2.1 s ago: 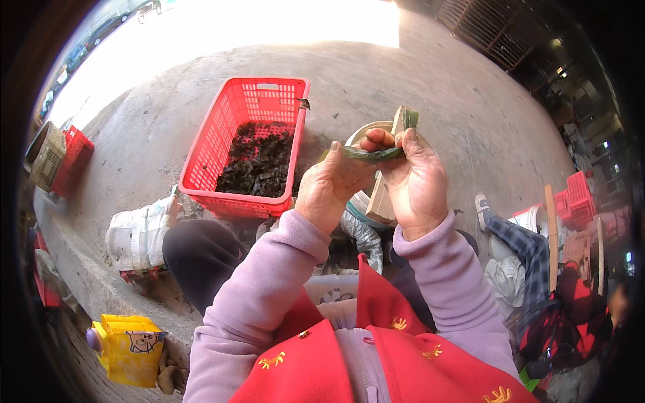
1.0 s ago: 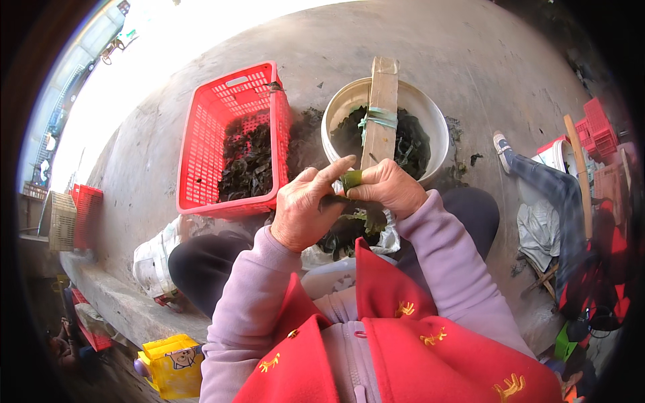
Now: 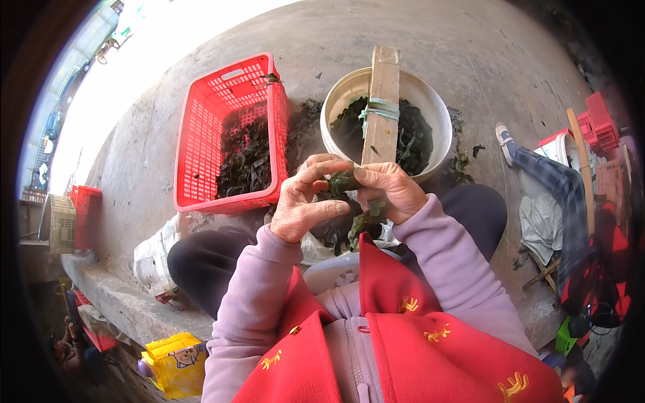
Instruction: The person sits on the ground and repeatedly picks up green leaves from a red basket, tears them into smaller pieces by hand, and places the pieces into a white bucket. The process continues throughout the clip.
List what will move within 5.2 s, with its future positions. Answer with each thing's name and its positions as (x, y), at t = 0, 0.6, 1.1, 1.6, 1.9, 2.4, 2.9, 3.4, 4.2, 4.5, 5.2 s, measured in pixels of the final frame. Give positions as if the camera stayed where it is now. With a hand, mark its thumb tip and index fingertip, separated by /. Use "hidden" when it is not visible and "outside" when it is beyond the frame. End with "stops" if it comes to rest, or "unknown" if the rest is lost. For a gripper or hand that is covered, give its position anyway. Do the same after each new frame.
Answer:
green seaweed strip: (345, 182) (358, 179) (374, 153) (369, 103) (406, 102) (331, 117) hidden hidden hidden hidden hidden
long green seaweed strip: hidden hidden hidden hidden hidden hidden hidden hidden (167, 110) (152, 73) (174, 115)
left hand: (341, 197)/(344, 169) (361, 158)/(370, 149) (357, 155)/(355, 156) (346, 102)/(340, 101) (356, 107)/(350, 97) (300, 142)/(302, 133) (169, 161)/(172, 152) (135, 190)/(144, 186) (197, 129)/(202, 126) (196, 137)/(210, 138) (177, 119)/(176, 111)
right hand: (357, 170)/(352, 182) (370, 177)/(365, 178) (391, 154)/(389, 155) (385, 101)/(389, 109) (407, 96)/(408, 111) (337, 55)/(326, 62) (280, 132)/(285, 133) (260, 166)/(260, 163) (139, 88)/(143, 95) unknown

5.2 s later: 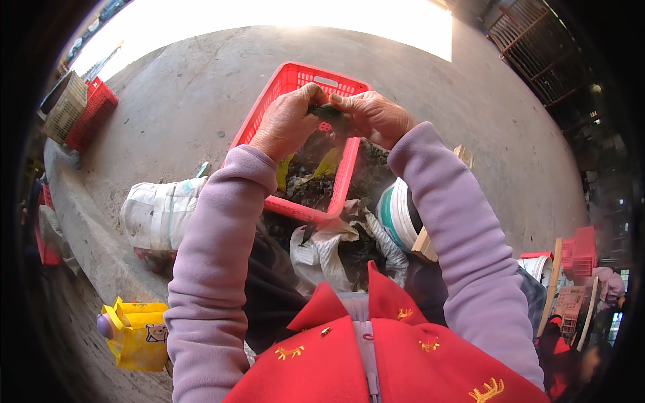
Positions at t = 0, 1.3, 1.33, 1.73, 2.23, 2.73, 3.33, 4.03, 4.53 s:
long green seaweed strip: (326, 112) (319, 86) (320, 81) (310, 64) (365, 33) (335, 95) (360, 138) (382, 178) (418, 243)
left hand: (321, 115)/(321, 105) (301, 95)/(307, 94) (300, 94)/(306, 94) (297, 79)/(301, 76) outside/(339, 7) (236, 74)/(242, 75) (336, 167)/(335, 178) (340, 160)/(372, 161) (405, 245)/(403, 242)
right hand: (335, 99)/(322, 113) (324, 71)/(325, 86) (323, 57)/(326, 74) (317, 46)/(313, 68) (367, 10)/(343, 38) (377, 107)/(371, 120) (362, 91)/(378, 102) (401, 183)/(401, 169) (432, 234)/(431, 233)

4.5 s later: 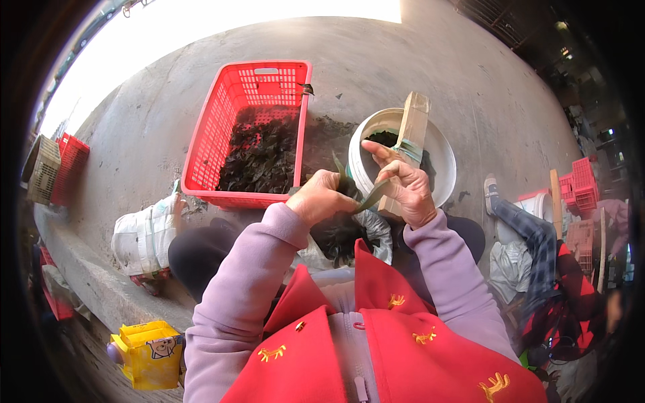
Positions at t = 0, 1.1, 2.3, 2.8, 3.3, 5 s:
long green seaweed strip: (369, 198) (378, 194) (384, 194) (386, 196) (405, 189) (476, 145)
left hand: (356, 205)/(355, 202) (370, 199)/(372, 183) (376, 203)/(375, 198) (362, 184)/(358, 191) (399, 192)/(398, 187) (442, 190)/(438, 181)
right hand: (379, 184)/(378, 184) (386, 201)/(382, 202) (393, 204)/(386, 201) (405, 209)/(406, 203) (416, 187)/(412, 190) (473, 151)/(465, 155)

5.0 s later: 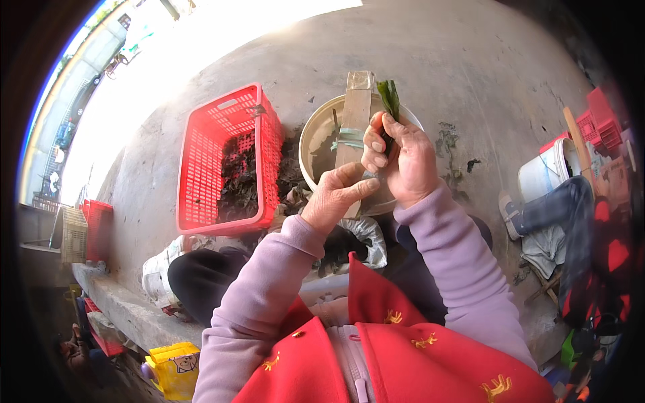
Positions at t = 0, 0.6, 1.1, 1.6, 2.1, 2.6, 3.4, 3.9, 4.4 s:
long green seaweed strip: (389, 106) (319, 175) (286, 197) (305, 216) (298, 217) (302, 218) (290, 213) (323, 225) (316, 216)
left hand: (371, 178)/(375, 167) (295, 216)/(300, 221) (267, 203)/(306, 206) (280, 209)/(292, 205) (268, 207)/(278, 212) (279, 213)/(293, 217) (263, 211)/(299, 200) (294, 216)/(303, 220) (320, 244)/(324, 238)
right hand: (386, 116)/(378, 126) (333, 147)/(318, 155) (299, 175)/(285, 187) (317, 203)/(315, 204) (325, 201)/(317, 208) (321, 204)/(314, 209) (319, 205)/(312, 208) (338, 216)/(334, 214) (313, 217)/(304, 211)

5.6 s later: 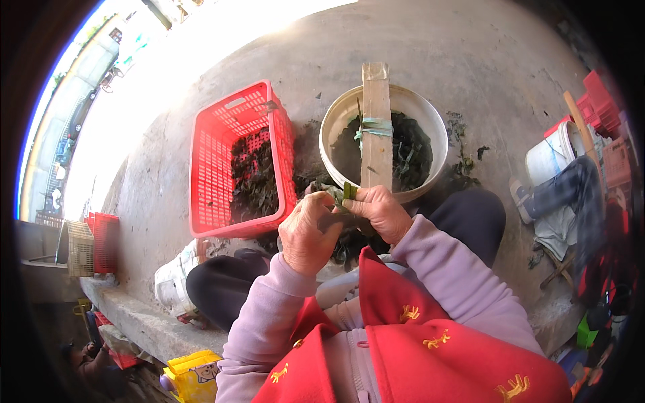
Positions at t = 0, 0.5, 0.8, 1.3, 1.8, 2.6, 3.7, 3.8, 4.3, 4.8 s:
long green seaweed strip: (341, 196) (342, 212) (337, 214) (337, 225) (340, 221) (340, 219) hidden hidden hidden hidden
left hand: (333, 221)/(332, 199) (338, 223)/(340, 208) (343, 218)/(335, 203) (329, 222)/(327, 208) (343, 234)/(331, 229) (338, 225)/(338, 232) (251, 187)/(252, 192) (259, 189)/(258, 191) (253, 176)/(251, 178) (190, 141)/(195, 141)
right hand: (344, 201)/(333, 204) (341, 204)/(339, 212) (340, 218)/(344, 219) (348, 220)/(352, 230) (343, 227)/(347, 229) (353, 216)/(348, 220) (458, 127)/(455, 126) (477, 118)/(470, 118) (474, 108)/(461, 103) (221, 132)/(218, 118)

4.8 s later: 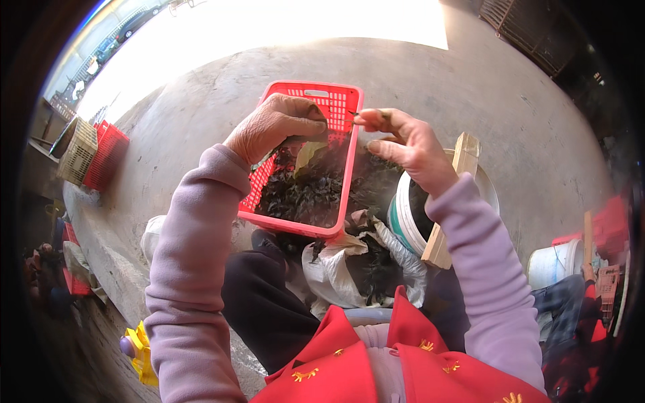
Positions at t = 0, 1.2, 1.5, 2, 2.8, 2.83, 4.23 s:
broad green seaweed strip: (308, 151) (339, 148) (345, 182) (391, 228) (409, 245) (411, 245) (428, 257)
left hand: (320, 126)/(322, 128) (314, 173)/(318, 184) (327, 189)/(400, 214) (366, 210)/(394, 225) (373, 224)/(391, 220) (372, 223)/(390, 218) (417, 256)/(419, 248)
right hand: (371, 144)/(364, 123) (331, 107)/(354, 119) (339, 134)/(350, 143) (414, 231)/(419, 233) (441, 266)/(445, 268) (444, 269)/(449, 271) (443, 246)/(433, 262)

